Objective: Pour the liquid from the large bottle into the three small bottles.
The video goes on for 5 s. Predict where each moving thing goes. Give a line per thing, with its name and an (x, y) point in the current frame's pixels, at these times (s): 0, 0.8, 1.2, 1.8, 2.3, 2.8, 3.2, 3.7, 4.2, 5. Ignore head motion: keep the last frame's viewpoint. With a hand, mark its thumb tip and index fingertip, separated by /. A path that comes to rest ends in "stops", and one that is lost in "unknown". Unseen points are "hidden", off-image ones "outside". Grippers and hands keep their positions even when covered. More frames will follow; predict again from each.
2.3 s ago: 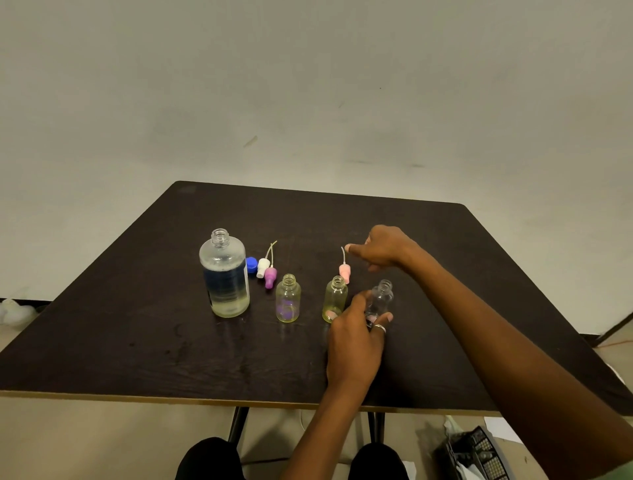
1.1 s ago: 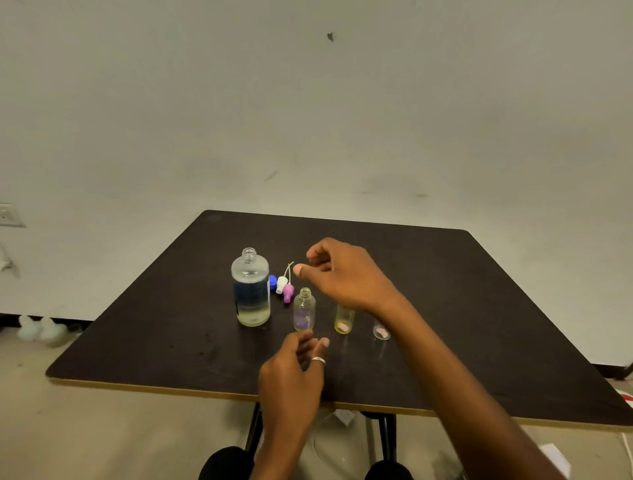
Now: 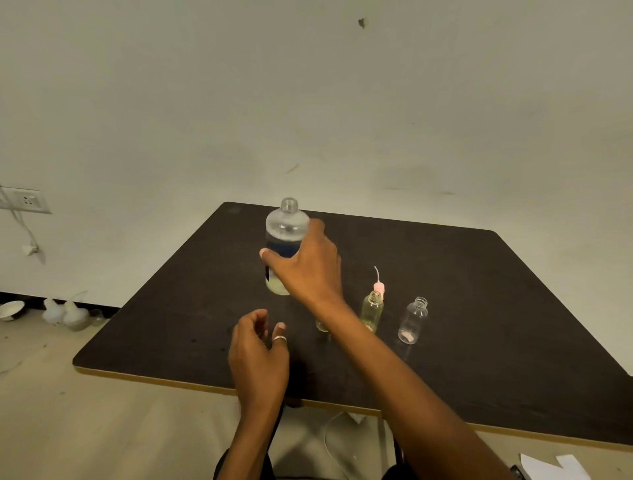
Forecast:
large clear bottle with blue label: (285, 247) (401, 262) (424, 317) (438, 353) (426, 351) stops
small bottle with purple print: (321, 325) (331, 306) (349, 328) (374, 350) (359, 345) (365, 345) (365, 346) (361, 345) (360, 347) (361, 352)
left hand: (286, 323)/(269, 306) (343, 321)/(325, 290) (364, 345)/(341, 299) (385, 369)/(362, 312) (372, 362)/(353, 304) (378, 363)/(359, 305) (378, 365)/(358, 306) (375, 365)/(358, 307) stops
right hand: (265, 246)/(302, 227) (376, 268)/(412, 234) (400, 331)/(428, 280) (412, 378)/(440, 308) (402, 382)/(427, 312) (401, 383)/(426, 313) (406, 383)/(430, 308) (403, 386)/(426, 308) (407, 386)/(425, 310) (411, 384)/(426, 308)

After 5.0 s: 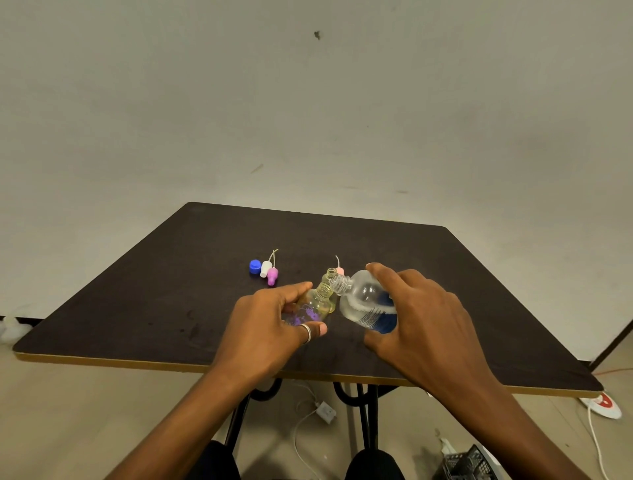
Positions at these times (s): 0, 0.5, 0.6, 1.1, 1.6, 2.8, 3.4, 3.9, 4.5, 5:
right hand: (357, 334)/(369, 266) (359, 335)/(371, 268) (359, 335)/(371, 268) (362, 338)/(371, 269) (366, 340)/(372, 270) (368, 340)/(373, 269) (368, 338)/(372, 267) (368, 342)/(373, 272) (366, 336)/(372, 265) (367, 335)/(371, 265)

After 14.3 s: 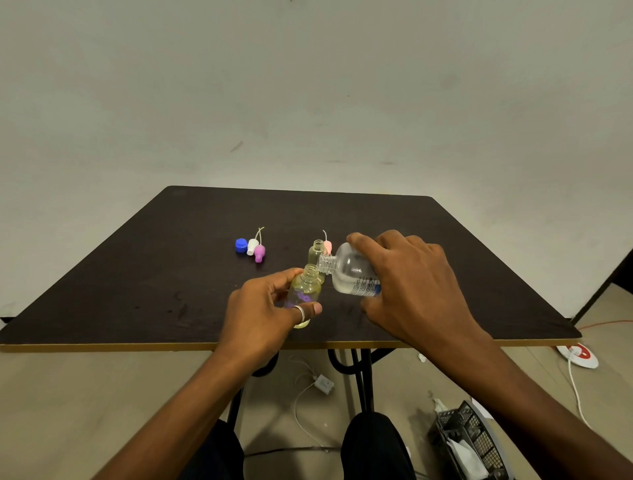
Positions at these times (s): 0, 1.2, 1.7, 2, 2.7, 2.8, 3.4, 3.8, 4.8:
large clear bottle with blue label: (360, 271) (353, 277) (369, 253) (383, 245) (384, 249) (385, 248) (392, 182) (386, 213) (388, 251)
small bottle with purple print: (305, 292) (306, 279) (268, 245) (247, 245) stops
left hand: (320, 307)/(307, 266) (323, 307)/(313, 268) (286, 280)/(271, 249) (268, 272)/(253, 247) (270, 272)/(226, 243) (282, 264)/(245, 232) (338, 269)/(316, 251) (329, 265)/(316, 253) (331, 267)/(318, 235)
right hand: (356, 294)/(352, 228) (339, 307)/(352, 240) (346, 268)/(365, 218) (358, 259)/(382, 209) (359, 261)/(383, 215) (361, 260)/(384, 213) (366, 194)/(395, 148) (360, 223)/(387, 178) (362, 271)/(382, 206)

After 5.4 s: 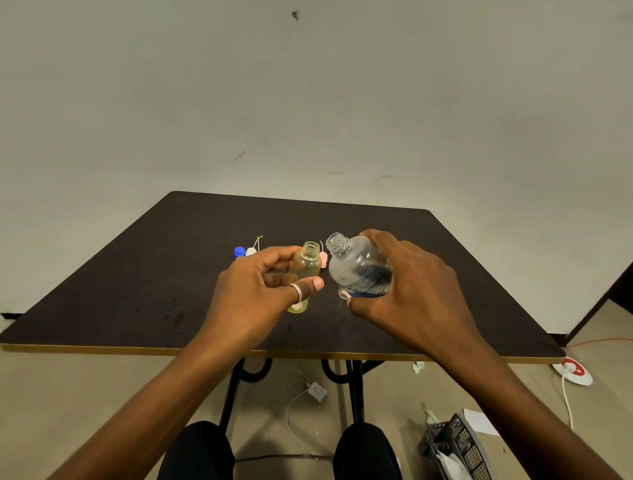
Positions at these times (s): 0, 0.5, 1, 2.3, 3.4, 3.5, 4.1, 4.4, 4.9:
small yellowish bottle: (305, 274) (305, 278) (304, 280) (304, 284) (306, 288) (306, 288) (307, 290) stops
left hand: (320, 283)/(311, 251) (322, 288)/(312, 255) (322, 290)/(310, 255) (320, 296)/(309, 261) (322, 300)/(312, 262) (322, 300)/(312, 262) (323, 301)/(313, 265) stops
right hand: (346, 300)/(363, 235) (346, 303)/(361, 234) (347, 301)/(362, 232) (356, 304)/(362, 231) (369, 303)/(365, 232) stops

